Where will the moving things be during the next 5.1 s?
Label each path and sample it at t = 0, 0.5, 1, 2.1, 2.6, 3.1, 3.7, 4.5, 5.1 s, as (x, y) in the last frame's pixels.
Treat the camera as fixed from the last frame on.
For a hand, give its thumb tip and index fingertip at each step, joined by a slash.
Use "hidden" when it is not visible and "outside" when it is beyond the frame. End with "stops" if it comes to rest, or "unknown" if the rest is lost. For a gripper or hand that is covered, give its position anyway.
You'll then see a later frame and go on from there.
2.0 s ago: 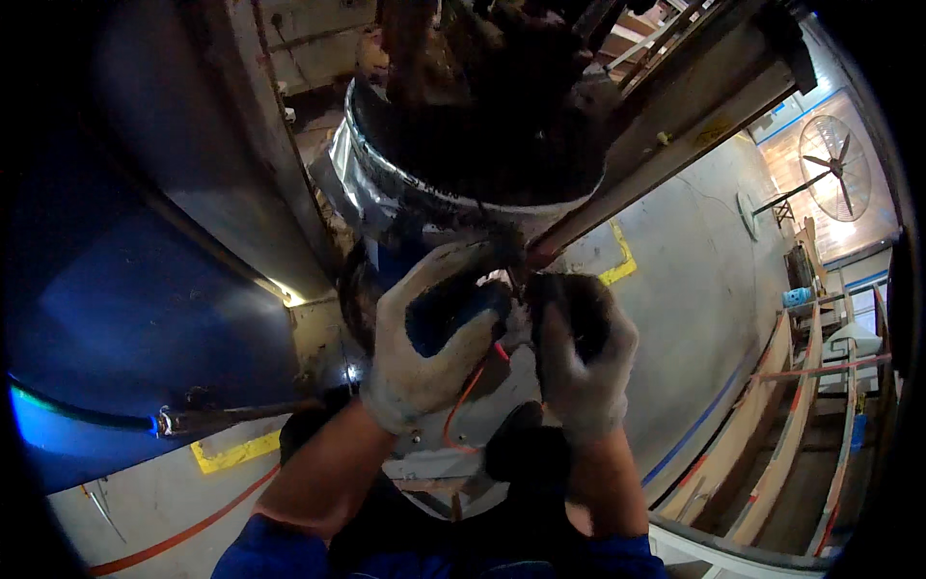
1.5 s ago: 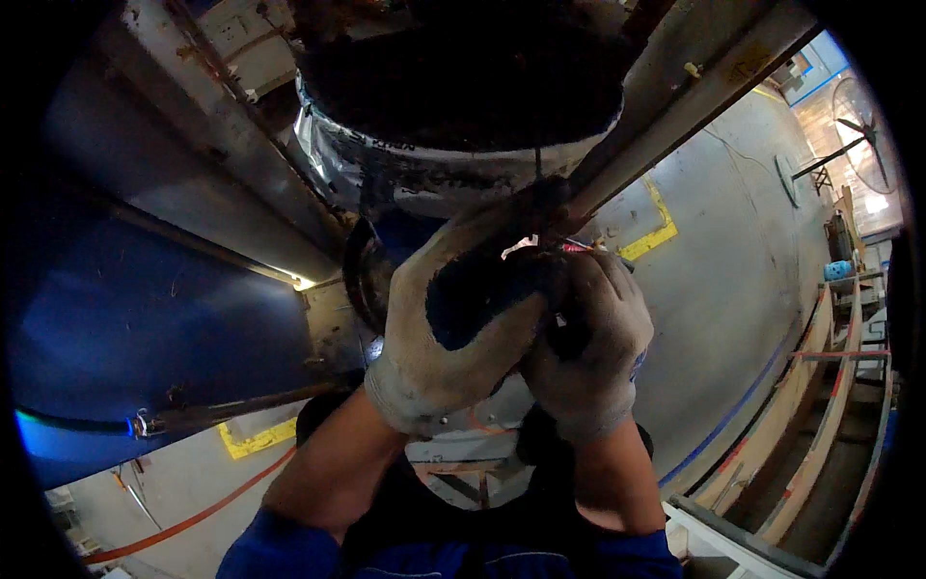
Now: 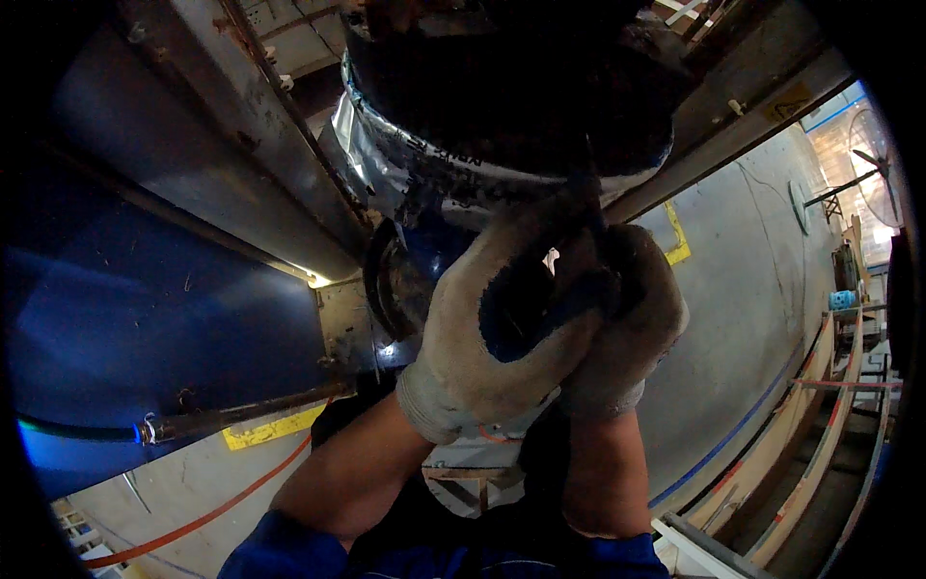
red metal flashlight: hidden hidden hidden hidden (374, 355) (372, 334) (375, 339) (416, 335) (391, 335)
small blue-handled screwdriver: (596, 210) (597, 200) (533, 319) (537, 348) (629, 294) (583, 187) (568, 131) (584, 104) (581, 130)
left hand: (588, 311)/(566, 194) (575, 310)/(548, 191) (489, 426)/(434, 332) unknown
right hand: (584, 241)/(590, 228) (581, 225)/(568, 208) (573, 311)/(562, 294) (544, 370)/(550, 359) (601, 313)/(620, 302) (580, 221)/(605, 216) (557, 165)/(592, 164) (603, 129)/(630, 118) (577, 175)/(610, 163)

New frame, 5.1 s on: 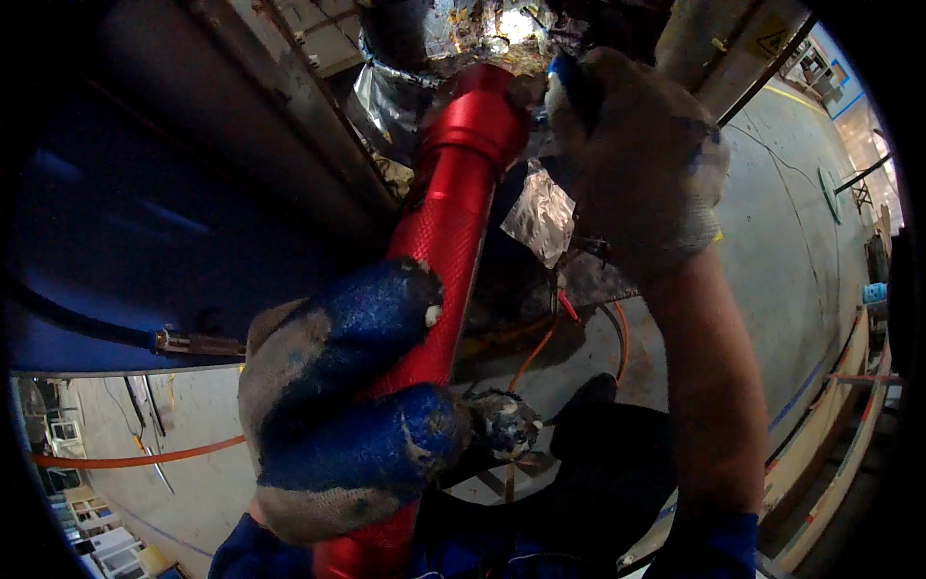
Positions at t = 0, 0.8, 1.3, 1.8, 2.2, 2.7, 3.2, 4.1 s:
red metal flashlight: (420, 304) (400, 294) (384, 290) (417, 289) (424, 286) (419, 280) (389, 281) (389, 265)
small blue-handled screwdriver: (551, 55) (565, 61) (610, 145) (585, 112) (582, 109) (599, 128) (568, 119) (555, 102)
left hand: (428, 107)/(428, 92) (402, 299)/(400, 249) (393, 380)/(383, 328) (400, 382)/(385, 324) (424, 366)/(411, 302) (409, 394)/(395, 330) (387, 391)/(361, 319) (340, 323)/(298, 269)
right hand: (556, 93)/(584, 81) (571, 58)/(579, 69) (614, 177)/(605, 180) (577, 134)/(582, 136) (573, 121)/(575, 119) (597, 144)/(589, 119) (572, 110)/(561, 128) (562, 111)/(565, 108)

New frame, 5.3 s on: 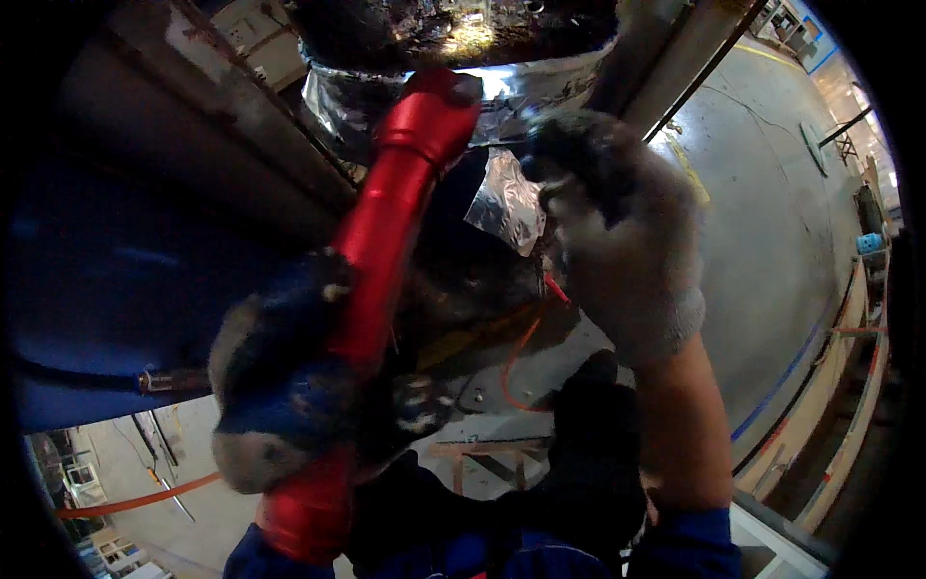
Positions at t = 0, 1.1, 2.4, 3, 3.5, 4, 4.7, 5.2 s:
red metal flashlight: (362, 297) (317, 284) (349, 281) (337, 269) (353, 257) hidden hidden hidden
small blue-handled screwdriver: (532, 133) (553, 90) (496, 62) (492, 54) (508, 80) (491, 78) (507, 75) (510, 85)
left hand: (392, 401)/(330, 337) (418, 244)/(376, 176) (387, 375)/(330, 331) (390, 357)/(334, 310) (404, 360)/(353, 312) unknown
right hand: (564, 173)/(547, 133) (548, 168)/(556, 118) (513, 145)/(514, 87) (504, 128)/(511, 73) (517, 125)/(523, 90) (494, 121)/(509, 102) (512, 100)/(499, 85) (499, 124)/(508, 108)

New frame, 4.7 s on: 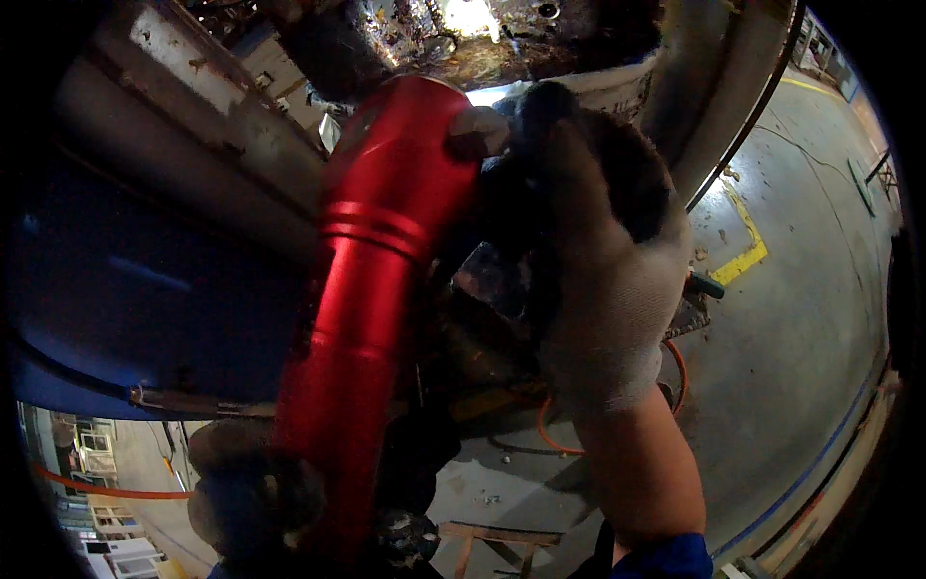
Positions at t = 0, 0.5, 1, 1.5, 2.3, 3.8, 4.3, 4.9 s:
red metal flashlight: hidden hidden (390, 398) (438, 499) (441, 485) outside (502, 551) (498, 540)
small blue-handled screwdriver: (532, 101) (540, 115) (580, 169) (637, 396) (604, 332) (558, 466) (543, 472) (548, 473)
right hand: (537, 134)/(526, 116) (525, 168)/(539, 147) (594, 251)/(614, 205) (640, 395)/(637, 390) (610, 337)/(617, 328) (552, 469)/(560, 469) (538, 477)/(549, 473) (540, 475)/(550, 471)

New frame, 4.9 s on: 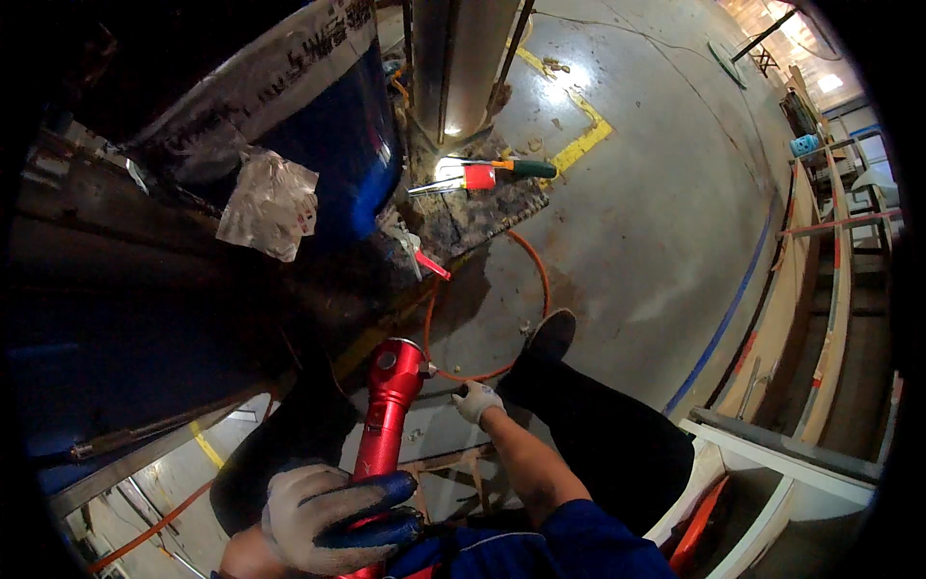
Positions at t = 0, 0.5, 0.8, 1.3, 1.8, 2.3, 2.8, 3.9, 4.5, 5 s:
red metal flashlight: (378, 456) (374, 451) (475, 550) outside (715, 575) (877, 261) hidden hidden hidden hidden
left hand: (391, 536)/(396, 507) (402, 513)/(410, 476) outside/(503, 572) outside outside unknown
right hand: (453, 396)/(463, 389) (453, 368)/(461, 362) (475, 320)/(486, 304) (530, 352)/(525, 328) (533, 351)/(540, 319) (544, 343)/(551, 325) (701, 457)/(694, 446) outside/(692, 7) unknown

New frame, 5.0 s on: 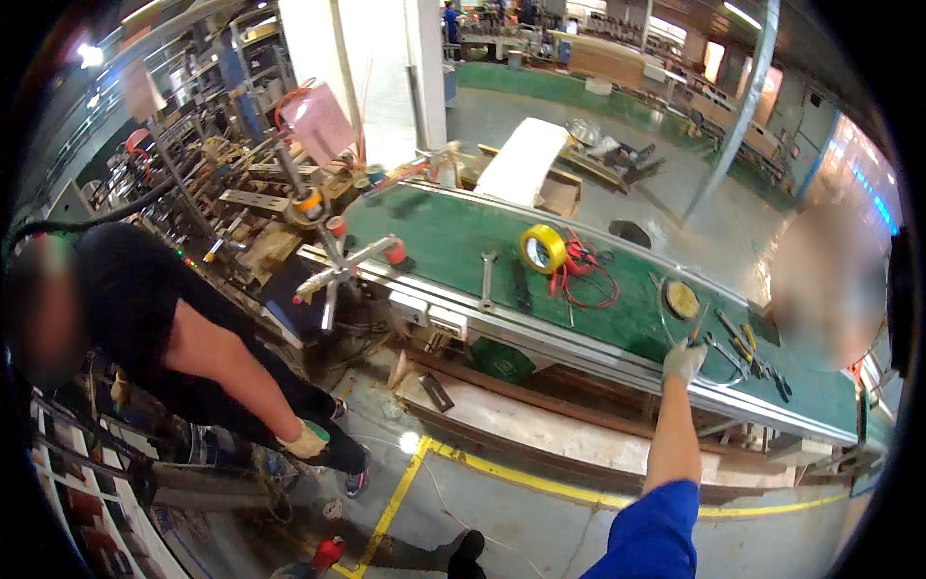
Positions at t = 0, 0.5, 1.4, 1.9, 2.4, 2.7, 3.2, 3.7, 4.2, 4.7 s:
red metal flashlight: (324, 562) outside hidden (79, 474) (109, 450) (137, 454) (125, 456) (134, 449) stops
green and orange screwdriver: (696, 331) (499, 469) (209, 541) (178, 538) (176, 500) (195, 487) (165, 490) (148, 455) (152, 449) (154, 449)
left hand: outside/(304, 575) outside unknown
right hand: (678, 346)/(692, 349) (428, 545)/(431, 534) (212, 546)/(220, 542) (179, 539)/(185, 536) (175, 500)/(180, 501) (193, 488)/(198, 490) (167, 495)/(170, 494) (156, 461)/(149, 459) (162, 455)/(152, 452) (160, 449)/(154, 446)

